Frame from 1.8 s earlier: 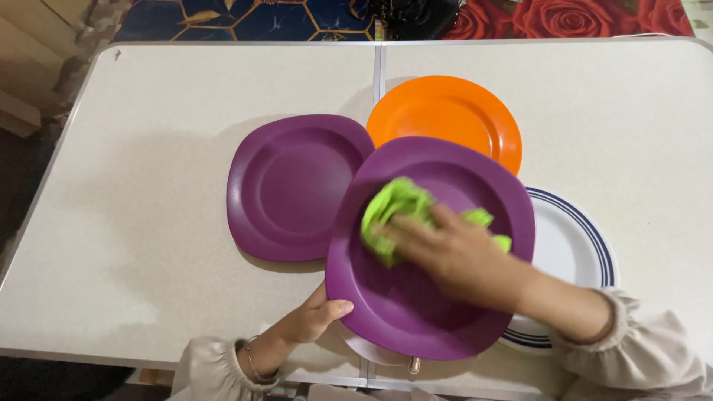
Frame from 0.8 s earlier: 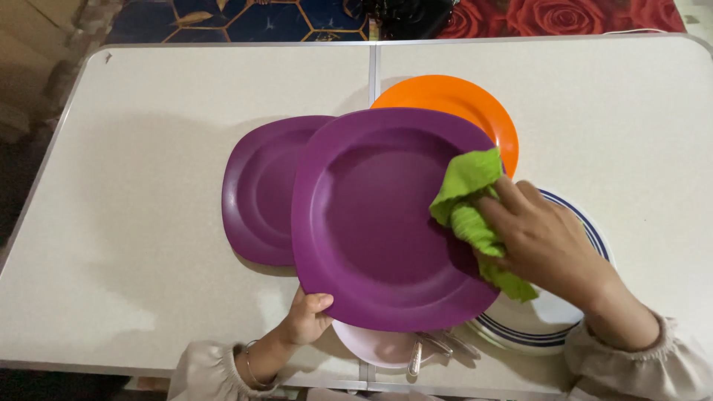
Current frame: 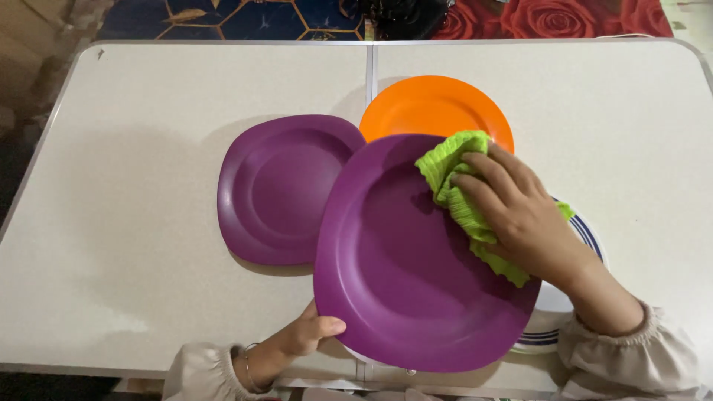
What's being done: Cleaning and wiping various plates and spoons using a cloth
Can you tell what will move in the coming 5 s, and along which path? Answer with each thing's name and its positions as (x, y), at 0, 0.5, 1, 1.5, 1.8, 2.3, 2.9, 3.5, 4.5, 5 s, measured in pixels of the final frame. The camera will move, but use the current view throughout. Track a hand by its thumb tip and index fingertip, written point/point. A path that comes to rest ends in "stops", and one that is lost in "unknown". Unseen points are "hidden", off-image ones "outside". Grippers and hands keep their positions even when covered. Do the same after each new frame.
purple square plate: (427, 252) (435, 266) (426, 248) (387, 213) (369, 203) (361, 197) (392, 217) (376, 209) (326, 180) (413, 229)
green cloth: (463, 195) (355, 239) (400, 165) (355, 294) (430, 233) (360, 263) (446, 193) (447, 170) (396, 241) (445, 168)
left hand: (341, 325)/(362, 298) (345, 327)/(359, 302) (346, 332)/(362, 295) (331, 305)/(337, 268) (320, 302)/(322, 262) (345, 305)/(351, 272) (331, 319)/(336, 281) (317, 306)/(312, 258) (304, 296)/(300, 252) (343, 331)/(355, 294)
right hand: (484, 237)/(457, 177) (385, 260)/(345, 238) (416, 203)/(396, 161) (407, 350)/(352, 297) (469, 258)/(426, 236) (404, 323)/(350, 269) (466, 236)/(446, 198) (464, 220)/(445, 179) (416, 306)/(395, 253) (439, 215)/(432, 155)

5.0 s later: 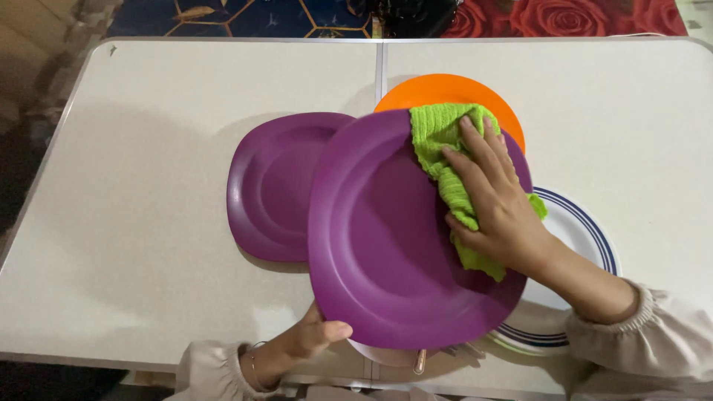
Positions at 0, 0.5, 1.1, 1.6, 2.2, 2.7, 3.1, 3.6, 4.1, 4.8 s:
purple square plate: (420, 228) (400, 214) (420, 232) (387, 209) (375, 214) (400, 198) (402, 255) (419, 286) (370, 218) (373, 225)
green cloth: (455, 167) (352, 281) (464, 182) (454, 211) (447, 277) (536, 229) (488, 190) (354, 222) (357, 306) (386, 253)
left hand: (348, 329)/(360, 292) (334, 314)/(337, 262) (336, 321)/(351, 283) (310, 302)/(314, 257) (276, 294)/(298, 260) (284, 240)/(285, 207) (292, 254)/(305, 230) (313, 256)/(330, 237) (252, 236)/(269, 212) (260, 236)/(275, 216)
right hand: (447, 215)/(442, 154) (407, 345)/(338, 291) (474, 227)/(454, 179) (455, 260)/(444, 208) (460, 306)/(439, 285) (505, 190)/(515, 191) (475, 187)/(474, 165) (354, 280)/(330, 240) (397, 344)/(368, 324) (413, 327)/(408, 307)

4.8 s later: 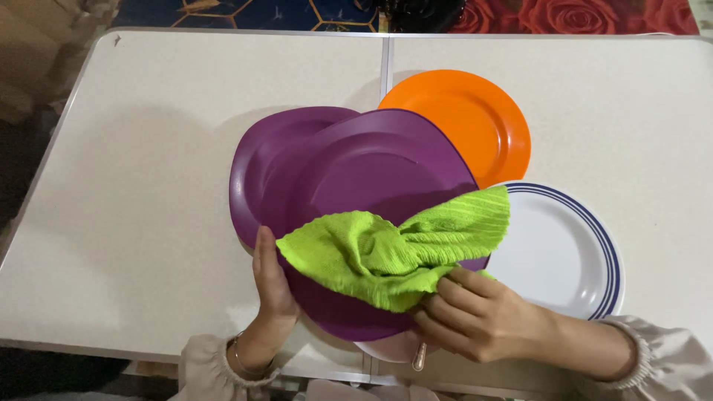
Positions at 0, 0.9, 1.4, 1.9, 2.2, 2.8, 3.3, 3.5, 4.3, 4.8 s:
purple square plate: (377, 223) (397, 252) (399, 245) (383, 235) (428, 312) (366, 230) (257, 168) (295, 155) (315, 184) (315, 184)
green cloth: (390, 251) (413, 184) (353, 268) (429, 210) (395, 235) (433, 253) (543, 204) (546, 203) (515, 218) (476, 207)
left hand: (263, 232)/(278, 212) (291, 246)/(304, 219) (284, 239)/(302, 229) (264, 232)/(284, 207) (322, 248)/(347, 233) (267, 214)/(293, 201) (218, 222)/(181, 193) (279, 230)/(258, 211) (380, 254)/(383, 211) (435, 234)/(433, 224)
right hand: (416, 325)/(411, 305) (458, 209)/(446, 172) (367, 348)/(358, 336) (466, 249)/(439, 208) (436, 252)/(401, 212) (462, 305)/(428, 281) (596, 180)/(545, 192) (583, 197)/(551, 190) (535, 212)/(509, 185) (522, 203)/(531, 207)

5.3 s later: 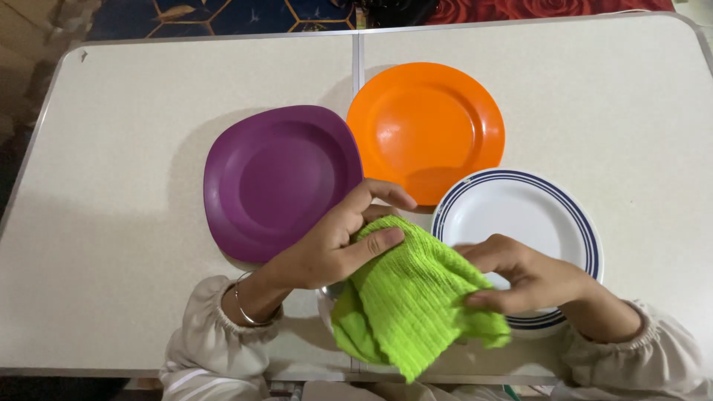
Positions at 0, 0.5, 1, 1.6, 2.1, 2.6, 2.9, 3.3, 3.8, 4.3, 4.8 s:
green cloth: (410, 292) (430, 254) (439, 233) (657, 143) (691, 150) (657, 126) (454, 217) (477, 179) (428, 241) (409, 230) (450, 189)
white plate with blue stripes: (517, 243) (517, 243) (517, 243) (507, 256) (481, 242) (462, 208) (465, 193) (432, 228) (397, 203) (437, 260) (390, 214)
left hand: (400, 240)/(410, 209) (387, 241)/(389, 190) (466, 300)/(478, 247) (448, 254)/(414, 218) (424, 217)/(411, 187) (389, 202)/(392, 167) (385, 204)/(392, 150) (362, 245)/(381, 255) (331, 252)/(337, 216) (374, 303)/(385, 254) (327, 251)/(345, 223)
right hand: (464, 299)/(456, 293) (474, 267)/(472, 263) (497, 226)/(460, 200) (669, 203)/outside outside outside (471, 332)/(422, 295) (490, 274)/(453, 213) (476, 322)/(424, 282) (427, 305)/(390, 276) (464, 274)/(432, 233)

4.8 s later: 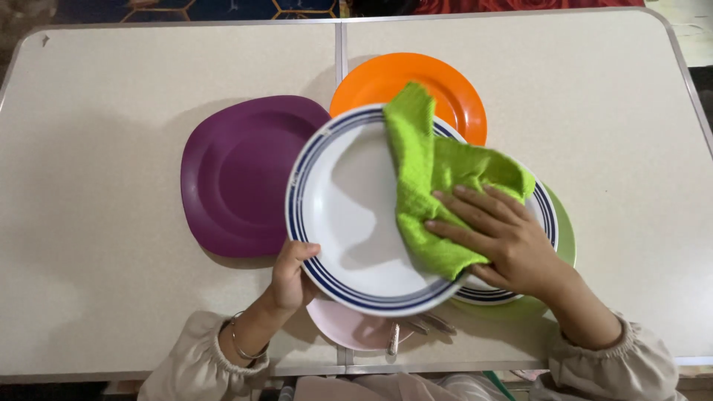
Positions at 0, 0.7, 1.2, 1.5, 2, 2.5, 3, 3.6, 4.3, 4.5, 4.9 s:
green cloth: (446, 184) (428, 234) (420, 242) (400, 286) (459, 227) (503, 239) (553, 177) (506, 182) (417, 273) (479, 207) (459, 229)
white plate with blue stripes: (384, 209) (382, 199) (441, 291) (413, 224) (404, 220) (452, 271) (444, 219) (431, 239) (436, 234) (432, 256) (430, 282)
left hand: (319, 249)/(337, 220) (308, 244)/(323, 216) (376, 332)/(395, 276) (344, 302)/(353, 269) (311, 237)/(343, 238) (309, 246)/(362, 242) (341, 275)/(380, 222) (355, 266)/(361, 292) (351, 266)/(347, 292) (361, 287)/(346, 308) (374, 303)/(365, 319)
right hand: (460, 269)/(427, 229) (458, 326)/(412, 279) (433, 327)/(400, 278) (453, 365)/(396, 330) (489, 257)/(464, 255) (551, 255)/(528, 242) (539, 175)/(528, 168) (496, 217)/(501, 187) (429, 314)/(391, 303) (460, 269)/(456, 217) (444, 329)/(433, 251)

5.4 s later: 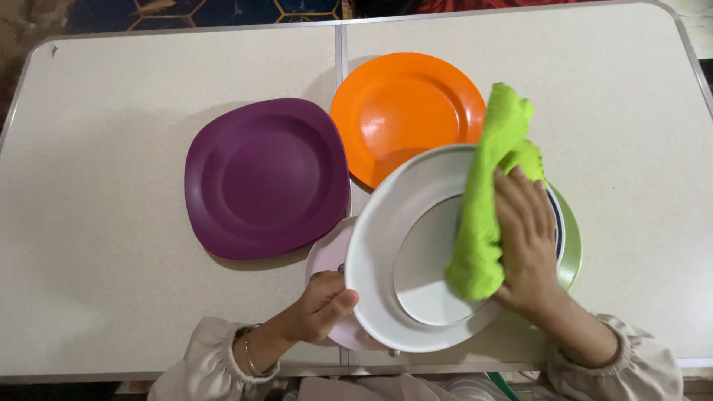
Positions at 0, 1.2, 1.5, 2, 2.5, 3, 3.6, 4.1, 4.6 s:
green cloth: (490, 189) (485, 196) (539, 177) (433, 232) (616, 228) (518, 210) (533, 210) (514, 205) (493, 229)
white plate with blue stripes: (437, 248) (386, 166) (423, 197) (399, 209) (487, 196) (413, 206) (267, 122) (284, 165) (399, 231)
left hand: (355, 297)/(346, 311) (304, 277)/(333, 236) (324, 298)/(349, 275) (310, 239)/(342, 230) (317, 237)/(313, 209) (346, 243)/(366, 229) (222, 175)/(237, 159) (216, 171)/(238, 160) (327, 216)/(339, 197)
right hand: (461, 272)/(484, 196) (468, 299)/(456, 239) (483, 283)/(515, 220) (449, 309)/(422, 261) (547, 246)/(559, 243) (497, 212)/(495, 224) (547, 195)/(543, 177) (526, 176)/(514, 174) (469, 220)/(463, 210)

